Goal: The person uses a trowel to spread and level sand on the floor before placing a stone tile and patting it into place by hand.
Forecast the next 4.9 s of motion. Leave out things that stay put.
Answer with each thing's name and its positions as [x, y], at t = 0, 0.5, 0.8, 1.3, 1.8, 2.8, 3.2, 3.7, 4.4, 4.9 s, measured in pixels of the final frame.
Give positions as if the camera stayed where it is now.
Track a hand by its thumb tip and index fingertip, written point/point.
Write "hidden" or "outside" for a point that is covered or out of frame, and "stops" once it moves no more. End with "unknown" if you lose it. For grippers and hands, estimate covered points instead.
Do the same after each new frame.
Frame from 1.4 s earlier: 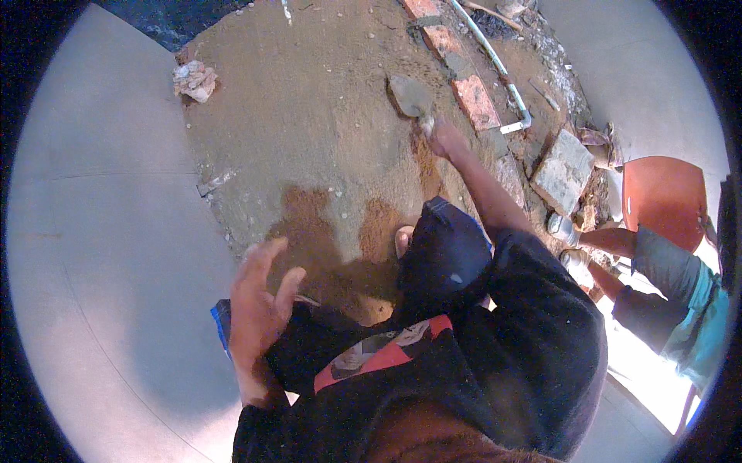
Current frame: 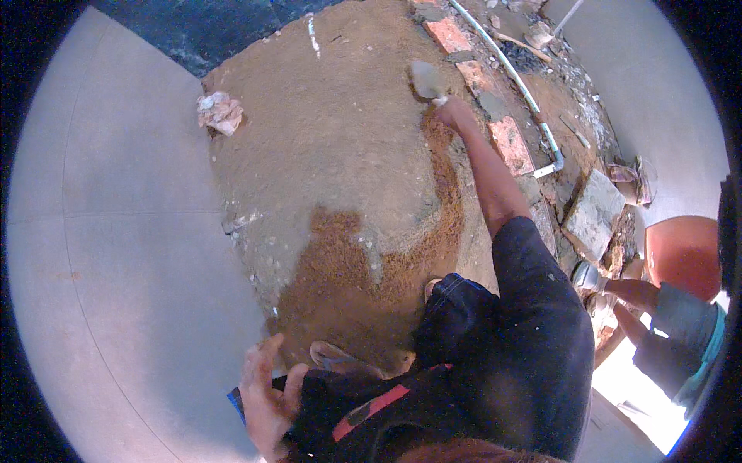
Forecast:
metal trowel: [428, 82] [394, 156] [322, 195] [313, 226] [306, 209] [426, 189] [312, 221] [346, 216] [290, 260] [290, 284]
left hand: [306, 369]/[276, 342] [312, 368]/[290, 336] [317, 388]/[291, 356] [327, 405]/[303, 376] [323, 419]/[296, 389] [310, 430]/[279, 399] [319, 426]/[291, 392] [323, 434]/[293, 404] [331, 439]/[300, 412] [324, 446]/[292, 421]
right hand: [434, 105]/[446, 108] [402, 198]/[411, 180] [358, 235]/[365, 218] [338, 253]/[342, 235] [333, 233]/[335, 215] [425, 228]/[436, 215] [342, 260]/[341, 239] [361, 237]/[364, 248] [311, 270]/[322, 279] [318, 284]/[310, 268]

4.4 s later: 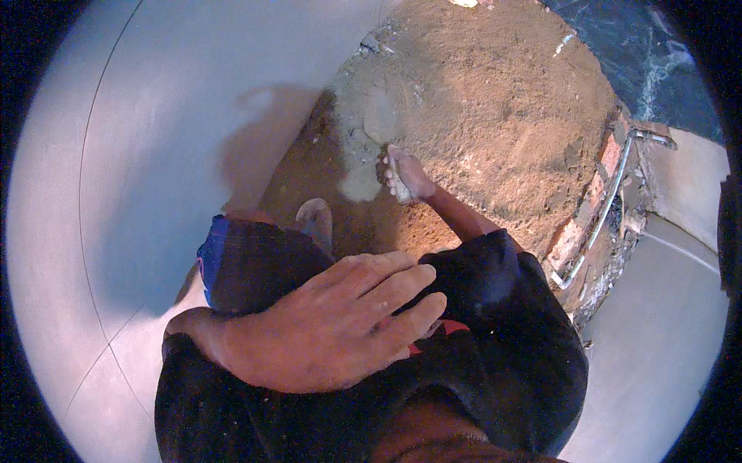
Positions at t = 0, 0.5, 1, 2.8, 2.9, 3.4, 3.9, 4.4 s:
metal trowel: [381, 120] [354, 136] [431, 57] [554, 142] [549, 132] [543, 156] [507, 200] [479, 207]
left hand: [403, 348]/[439, 298] [385, 353]/[415, 304] [358, 341]/[394, 291] [424, 312]/[463, 247] [432, 309]/[470, 244] [422, 285]/[475, 232] [424, 274]/[469, 219] [425, 273]/[468, 221]
right hand: [389, 147]/[385, 162] [379, 162]/[382, 143] [437, 82]/[437, 93] [541, 150]/[547, 158] [537, 146]/[543, 152] [529, 182]/[535, 187] [495, 240]/[508, 237] [476, 247]/[488, 241]

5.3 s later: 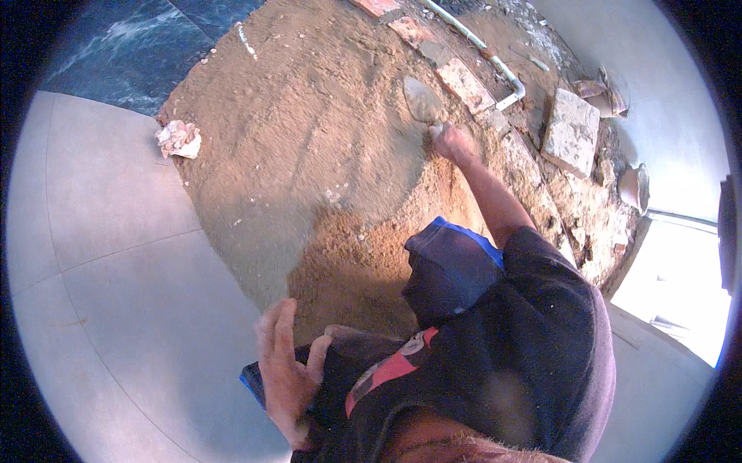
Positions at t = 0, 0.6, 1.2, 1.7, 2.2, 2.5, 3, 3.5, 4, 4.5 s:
metal trowel: [423, 102] [514, 139] [411, 173] [342, 191] [326, 198] [265, 89] [261, 111] [278, 77] [319, 168] [276, 68]
left hand: [324, 341]/[290, 304] [305, 320]/[282, 300] [291, 237]/[282, 226] [200, 186]/[175, 174] [206, 223]/[170, 194] [208, 240]/[174, 203] [211, 243]/[178, 203] [224, 228]/[187, 173] [231, 227]/[195, 170] [237, 230]/[201, 175]
right hand: [432, 128]/[443, 126] [533, 196]/[539, 193] [471, 170]/[476, 162] [370, 175]/[365, 167] [345, 172]/[347, 164] [304, 80]/[294, 72] [288, 99]/[299, 88] [305, 74]/[312, 63] [356, 136]/[350, 131] [305, 73]/[318, 63]

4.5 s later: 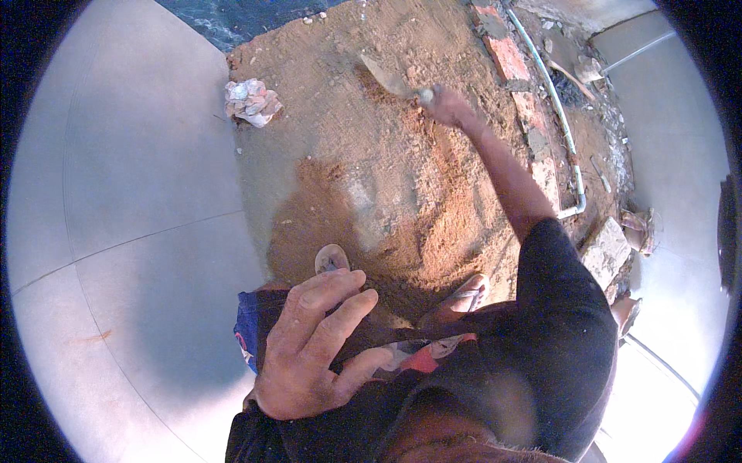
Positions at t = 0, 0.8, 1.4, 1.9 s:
metal trowel: [390, 79] [362, 84] [286, 153] [277, 155]
left hand: [396, 360]/[372, 295] [375, 349]/[360, 274] [355, 354]/[333, 284] [345, 367]/[329, 305]
right hand: [418, 104]/[433, 97] [355, 117]/[366, 111] [286, 191]/[300, 187] [280, 197]/[291, 184]

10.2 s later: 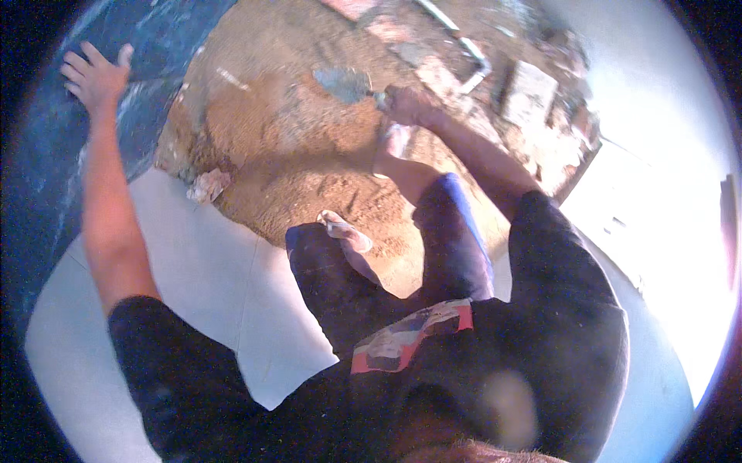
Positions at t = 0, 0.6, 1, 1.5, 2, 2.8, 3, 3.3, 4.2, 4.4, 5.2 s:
rectangular stone tile: [529, 95] [529, 95] [529, 95] [535, 110] [489, 105] [410, 123] [402, 136] [370, 145] [304, 115] [318, 103] [341, 155]
left hand: [127, 46]/[91, 43] [414, 134]/[400, 124] [510, 103]/[498, 94] [525, 114]/[513, 106] [480, 111]/[457, 96] [409, 140]/[380, 140] [405, 157]/[371, 162] [377, 160]/[355, 167] [303, 128]/[285, 137] [297, 108]/[272, 116] [307, 146]/[286, 149]
right hand: [376, 107]/[390, 95] [495, 217]/[500, 214] [548, 132]/[554, 130] [545, 115]/[549, 111] [510, 109]/[509, 92] [425, 121]/[432, 98] [419, 133]/[427, 104] [387, 144]/[394, 114] [309, 116]/[307, 83] [322, 105]/[318, 73] [350, 162]/[347, 127]

